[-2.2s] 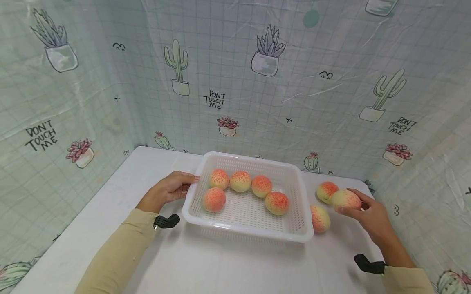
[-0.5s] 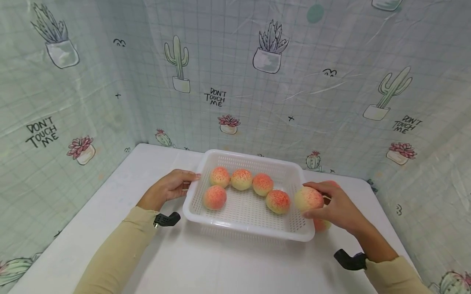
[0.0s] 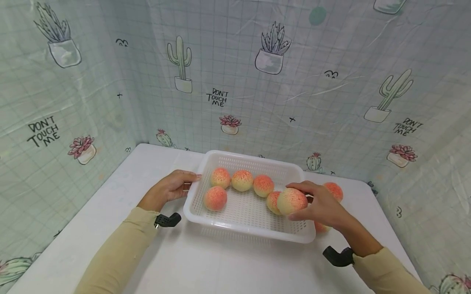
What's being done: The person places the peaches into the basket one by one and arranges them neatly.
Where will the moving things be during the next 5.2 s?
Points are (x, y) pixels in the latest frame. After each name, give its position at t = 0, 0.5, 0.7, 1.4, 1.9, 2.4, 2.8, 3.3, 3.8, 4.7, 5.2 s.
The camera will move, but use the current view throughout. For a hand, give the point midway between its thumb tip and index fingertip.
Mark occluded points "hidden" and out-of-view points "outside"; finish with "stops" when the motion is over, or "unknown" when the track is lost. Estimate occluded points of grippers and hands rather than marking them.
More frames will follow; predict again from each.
pink and yellow peach: (291, 202) (275, 201) (269, 202) (252, 203) (245, 199) (241, 199) (237, 204) (234, 209) (232, 212) (229, 213) (228, 214)
right hand: (286, 202) (268, 203) (262, 204) (246, 205) (241, 203) (235, 202) (232, 206) (230, 213) (230, 216) (226, 216) (224, 218)

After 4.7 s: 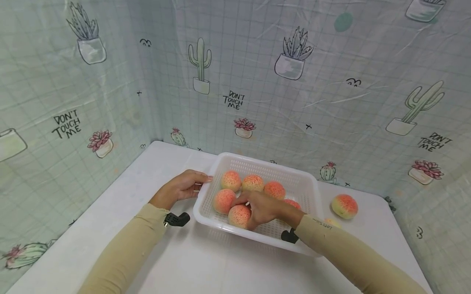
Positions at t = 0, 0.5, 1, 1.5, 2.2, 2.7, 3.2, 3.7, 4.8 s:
pink and yellow peach: (240, 216) (239, 217) (240, 217) (242, 217) (240, 217) (249, 219) (239, 217) stops
right hand: (237, 220) (235, 221) (236, 219) (240, 218) (237, 216) (245, 215) (240, 217) (240, 216) (315, 195)

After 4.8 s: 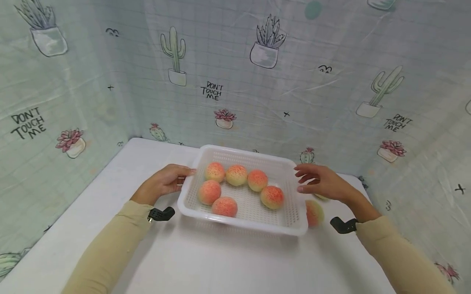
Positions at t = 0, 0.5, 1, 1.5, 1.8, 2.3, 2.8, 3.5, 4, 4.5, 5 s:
pink and yellow peach: (314, 214) (314, 214) (316, 213) (316, 213) (318, 213) (320, 208) (323, 204) (319, 201) (312, 198) (301, 191) (288, 189)
right hand: (294, 181) (324, 202) (314, 212) (310, 211) (313, 212) (318, 207) (321, 203) (318, 196) (308, 194) (297, 191) (286, 188)

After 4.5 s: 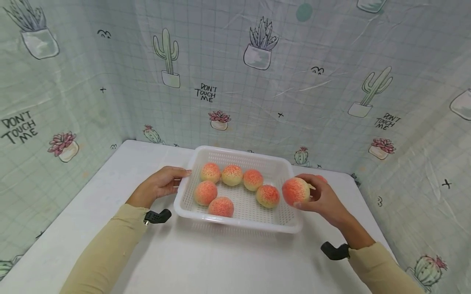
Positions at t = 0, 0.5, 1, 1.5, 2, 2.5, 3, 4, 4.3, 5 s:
pink and yellow peach: (296, 192) (283, 190) (269, 188) (260, 187) (256, 184) (248, 182) (243, 186) (239, 193) stops
right hand: (292, 190) (281, 188) (267, 188) (257, 185) (253, 183) (244, 182) (239, 187) (237, 195) stops

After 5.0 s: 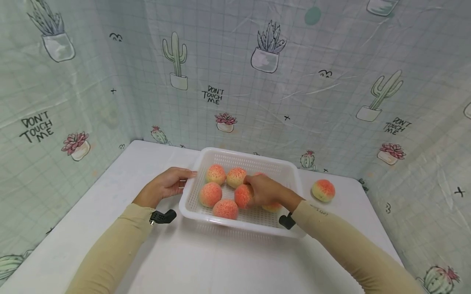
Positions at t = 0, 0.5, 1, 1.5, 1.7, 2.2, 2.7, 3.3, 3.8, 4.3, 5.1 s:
right hand: (243, 198) (242, 195) (255, 184) (285, 172) (297, 171) (327, 176) (333, 186) (329, 187) (329, 188) (327, 184) (324, 181)

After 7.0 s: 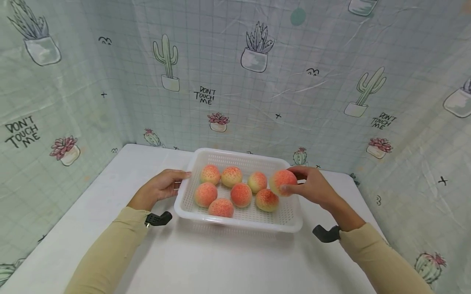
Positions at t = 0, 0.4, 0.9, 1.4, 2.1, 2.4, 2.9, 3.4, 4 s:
pink and yellow peach: (283, 183) (275, 187) (267, 190) (260, 192) (256, 199) (255, 201) (254, 204) stops
right hand: (282, 181) (273, 185) (265, 190) (258, 190) (252, 200) (251, 202) (250, 205) stops

